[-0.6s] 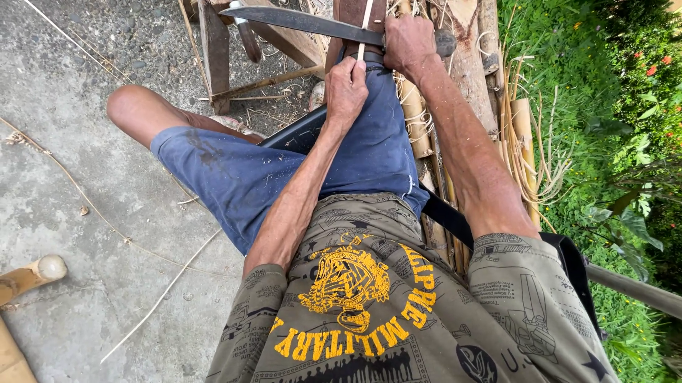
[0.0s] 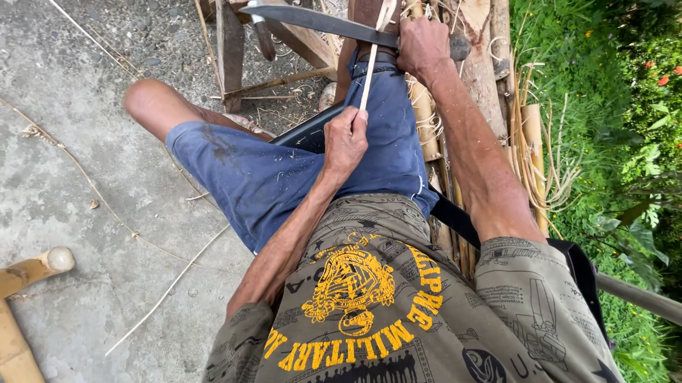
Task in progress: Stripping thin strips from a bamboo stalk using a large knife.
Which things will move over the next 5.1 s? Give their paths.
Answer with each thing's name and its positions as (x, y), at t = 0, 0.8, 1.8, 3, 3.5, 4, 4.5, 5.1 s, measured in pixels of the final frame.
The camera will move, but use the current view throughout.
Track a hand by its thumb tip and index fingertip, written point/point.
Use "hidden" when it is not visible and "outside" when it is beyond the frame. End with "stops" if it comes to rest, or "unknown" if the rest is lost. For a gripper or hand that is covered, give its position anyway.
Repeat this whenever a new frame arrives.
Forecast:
large machete knife: (352, 29) (353, 14) (370, 19) (355, 12) (374, 7) (381, 3) (352, 24) (353, 22)
long thin pale bamboo strip: (370, 72) (347, 103) (333, 124) (340, 122) (342, 130) (319, 156) (333, 132) (344, 145)
left hand: (363, 112)/(359, 125) (321, 193)/(324, 198) (352, 60)/(362, 67) (348, 111)/(350, 118) (330, 166)/(335, 176) (333, 111)/(339, 125) (368, 48)/(363, 66) (364, 69)/(364, 90)
right hand: (404, 47)/(408, 37) (406, 42)/(411, 34) (401, 60)/(404, 50) (399, 39)/(407, 26) (378, 33)/(395, 17) (407, 31)/(412, 17) (400, 37)/(412, 22) (395, 44)/(405, 28)

